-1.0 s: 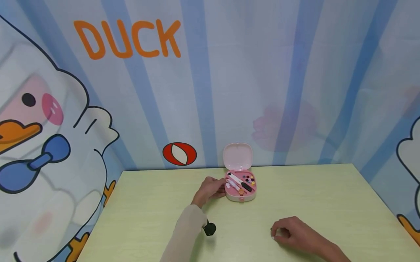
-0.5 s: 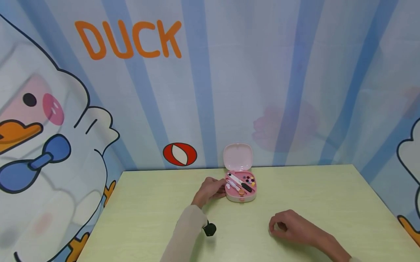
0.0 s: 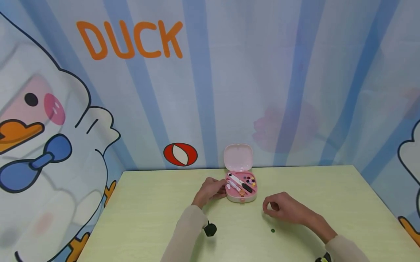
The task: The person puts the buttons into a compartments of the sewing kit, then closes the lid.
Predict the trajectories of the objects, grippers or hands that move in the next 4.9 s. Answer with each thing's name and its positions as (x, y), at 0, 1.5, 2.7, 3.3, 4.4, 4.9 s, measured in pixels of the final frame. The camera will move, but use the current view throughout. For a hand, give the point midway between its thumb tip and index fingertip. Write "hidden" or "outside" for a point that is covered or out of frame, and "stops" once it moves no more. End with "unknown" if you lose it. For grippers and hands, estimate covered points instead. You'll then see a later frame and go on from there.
right hand: (259, 205) (242, 175) (246, 173) (260, 192) (266, 223) (266, 223)

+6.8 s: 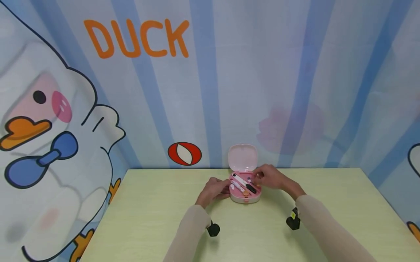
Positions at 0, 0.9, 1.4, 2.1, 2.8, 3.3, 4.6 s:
pink sewing kit lid: (243, 157) (243, 157) (243, 157) (243, 158) (244, 160) (244, 167) (245, 183)
right hand: (248, 177) (242, 173) (248, 161) (250, 149) (251, 152) (253, 164) (250, 186)

